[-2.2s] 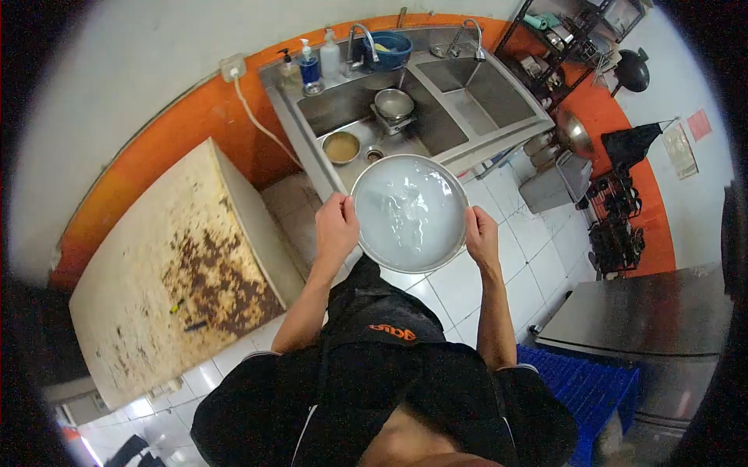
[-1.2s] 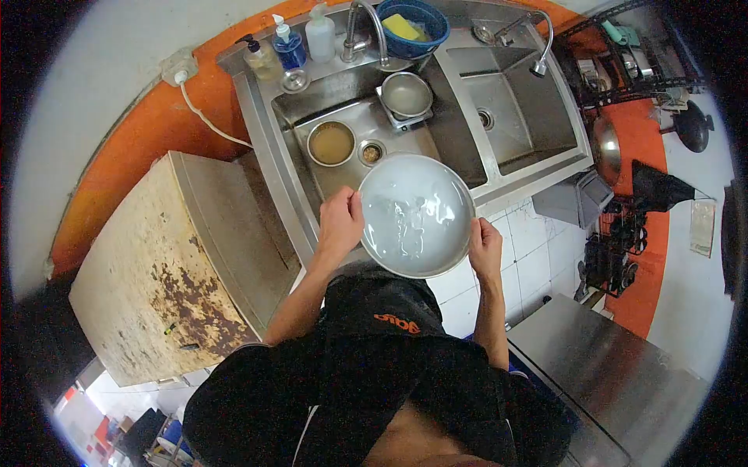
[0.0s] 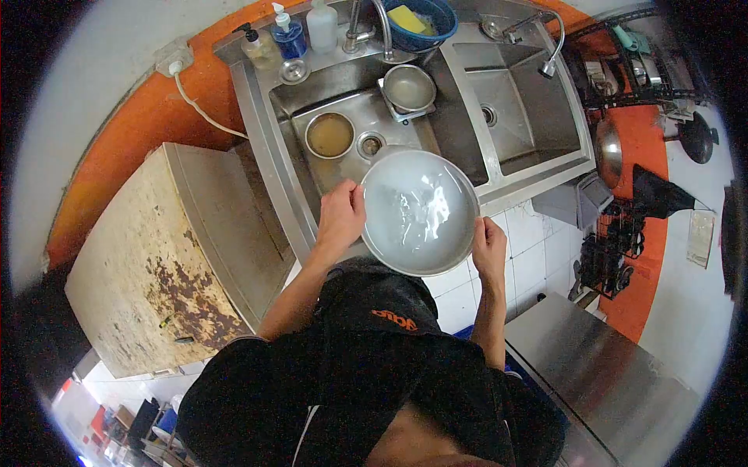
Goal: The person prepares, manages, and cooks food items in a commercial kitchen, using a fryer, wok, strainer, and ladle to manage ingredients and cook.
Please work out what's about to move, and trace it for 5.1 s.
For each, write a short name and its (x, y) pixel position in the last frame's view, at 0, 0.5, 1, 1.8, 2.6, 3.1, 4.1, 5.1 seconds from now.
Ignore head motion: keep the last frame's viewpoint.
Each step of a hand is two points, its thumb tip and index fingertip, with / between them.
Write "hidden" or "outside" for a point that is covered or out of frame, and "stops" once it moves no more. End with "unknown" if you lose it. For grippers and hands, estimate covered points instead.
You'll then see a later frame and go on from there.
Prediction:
round metal pot: (418, 212) (420, 213) (423, 214) (425, 215) (427, 211) (436, 246) (423, 235) (434, 394)
left hand: (360, 187)/(356, 194) (361, 188)/(356, 194) (364, 189)/(359, 195) (365, 188)/(360, 194) (373, 174)/(363, 180) (391, 200)/(383, 204) (372, 193)/(366, 199) (452, 362)/(446, 357)
right hand: (479, 216)/(478, 235) (481, 216)/(480, 234) (483, 217)/(482, 237) (487, 216)/(484, 238) (484, 230)/(476, 243) (486, 272)/(477, 283) (482, 255)/(476, 271) (429, 418)/(424, 412)

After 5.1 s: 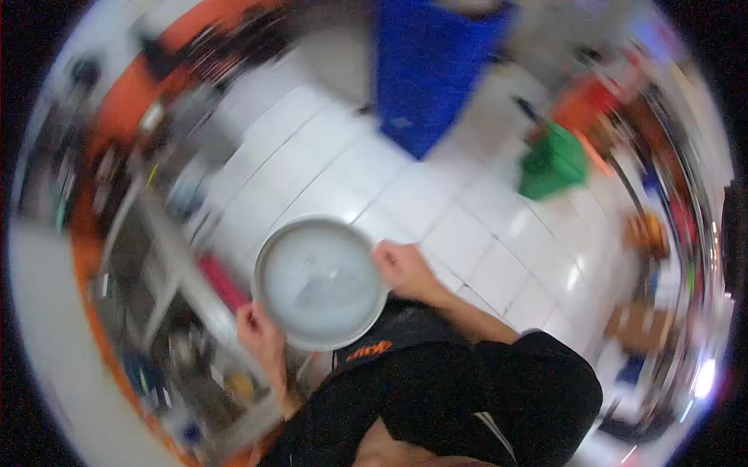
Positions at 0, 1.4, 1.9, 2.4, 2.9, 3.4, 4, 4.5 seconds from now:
round metal pot: (320, 283) (706, 277) (708, 281) (712, 296) (704, 308) (700, 321) (706, 325) (706, 325)
left hand: (255, 305)/(260, 307) (671, 271)/(667, 269) (683, 279)/(681, 278) (690, 293)/(688, 291) (686, 309)/(685, 308) (686, 323)/(685, 322) (691, 298)/(691, 292) (688, 284)/(685, 281)
right hand: (374, 254)/(377, 259) (663, 312)/(658, 314) (676, 309)/(673, 310) (686, 315)/(683, 315) (682, 326)/(679, 327) (680, 341)/(677, 342) stops

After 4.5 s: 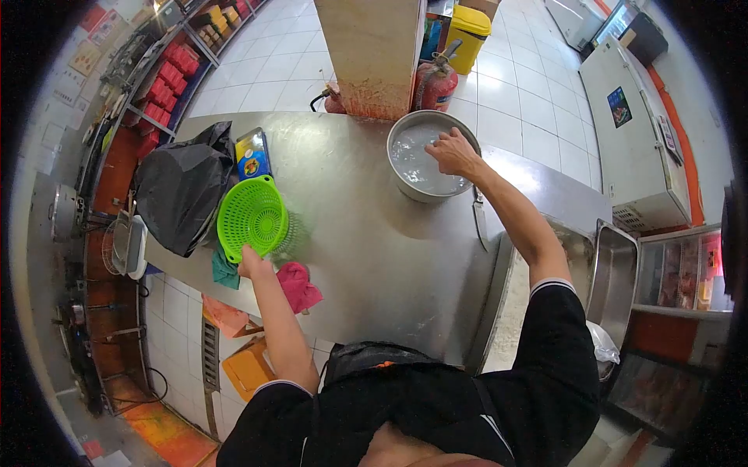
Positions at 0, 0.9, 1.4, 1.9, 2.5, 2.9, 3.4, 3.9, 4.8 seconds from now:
round metal pot: (432, 156) (432, 156) (432, 156) (432, 156) (432, 156) (432, 156) (432, 156) (432, 156) (361, 188)
green plastic colander: (254, 218) (287, 197) (337, 146) (411, 109) (435, 147) (432, 152) (434, 153) (424, 156) (373, 148)
chunk of ice: (430, 158) (431, 153) (432, 144) (420, 102) (429, 157) stops
left hand: (245, 242)/(247, 250) (269, 231)/(259, 230) (310, 176)/(296, 172) (375, 128)/(358, 122) (400, 152)/(386, 148) (394, 153)/(380, 147) (393, 149)/(388, 150) (381, 142)/(376, 144) (328, 283)/(324, 273)
right hand: (442, 160)/(434, 151) (432, 159)/(428, 148) (447, 145)/(444, 130) (438, 101)/(436, 84) (454, 111)/(455, 100) (475, 143)/(474, 138) (478, 149)/(483, 150) (466, 164)/(470, 170) (341, 192)/(343, 194)

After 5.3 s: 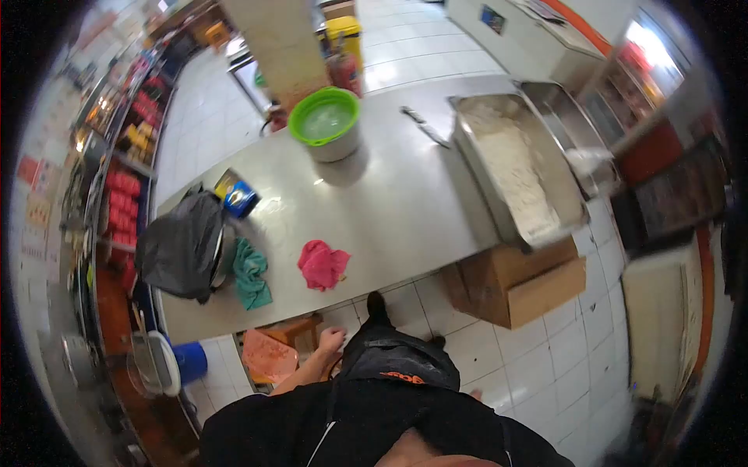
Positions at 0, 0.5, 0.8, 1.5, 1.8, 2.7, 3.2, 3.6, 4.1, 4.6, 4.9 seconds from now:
left hand: (345, 332)/(346, 331) (425, 356)/(420, 355) (493, 352)/(487, 352) (608, 291)/(604, 290) (581, 269)/(576, 270) (582, 126)/(579, 126) (549, 141)/(547, 146) (499, 47)/(498, 49) (472, 32)/(473, 35) (436, 7)/(436, 9) outside
right hand: (467, 392)/(478, 384) (455, 445)/(453, 443) (490, 451)/(483, 448) (586, 382)/(583, 383) (626, 332)/(625, 334) (617, 158)/(619, 161) (563, 59)/(561, 60) (533, 48)/(533, 50) (492, 7)/(496, 10) outside outside

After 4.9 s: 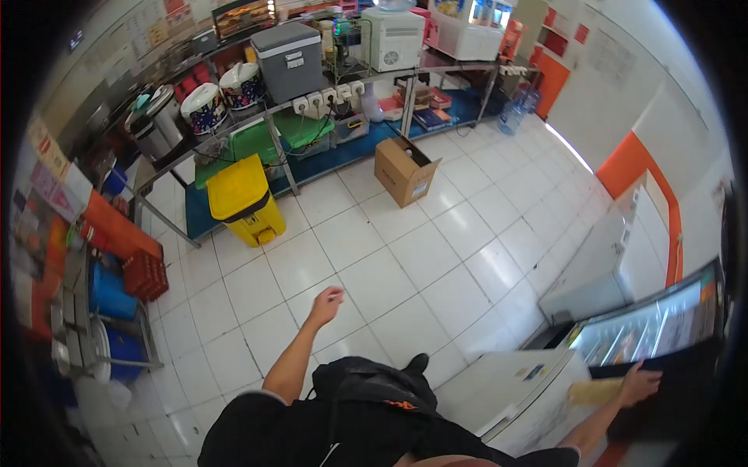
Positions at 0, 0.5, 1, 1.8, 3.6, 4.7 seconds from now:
roll of plastic wrap: (598, 391) hidden hidden (120, 418) (56, 382) (38, 291)

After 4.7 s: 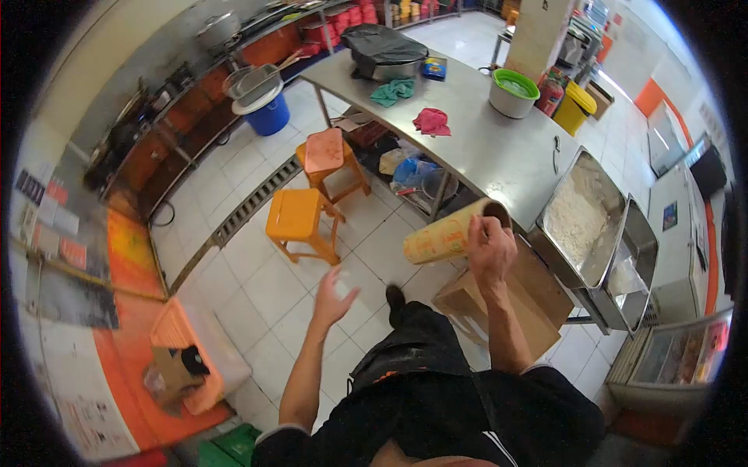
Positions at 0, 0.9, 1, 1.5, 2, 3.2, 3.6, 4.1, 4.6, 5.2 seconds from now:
roll of plastic wrap: (456, 233) (310, 79) (314, 64) (335, 45) (338, 51) stops
pink cloth: (432, 121) (466, 89) (466, 87) (450, 93) (441, 96) (463, 138) stops
left hand: (357, 296)/(338, 274) (321, 91)/(299, 84) (325, 75)/(304, 70) (341, 51)/(319, 49) (347, 62)/(326, 58) (277, 295)/(280, 300) (217, 268)/(221, 270) (196, 273)/(197, 275) (210, 162)/(211, 163) (294, 61)/(297, 65)
right hand: (473, 217)/(479, 226) (454, 82)/(461, 81) (454, 80)/(458, 82) (437, 88)/(443, 83) (430, 90)/(436, 87) (401, 135)/(408, 127) (306, 257)/(312, 264) (220, 153)/(225, 154) (248, 123)/(255, 130) (311, 36)/(318, 39)

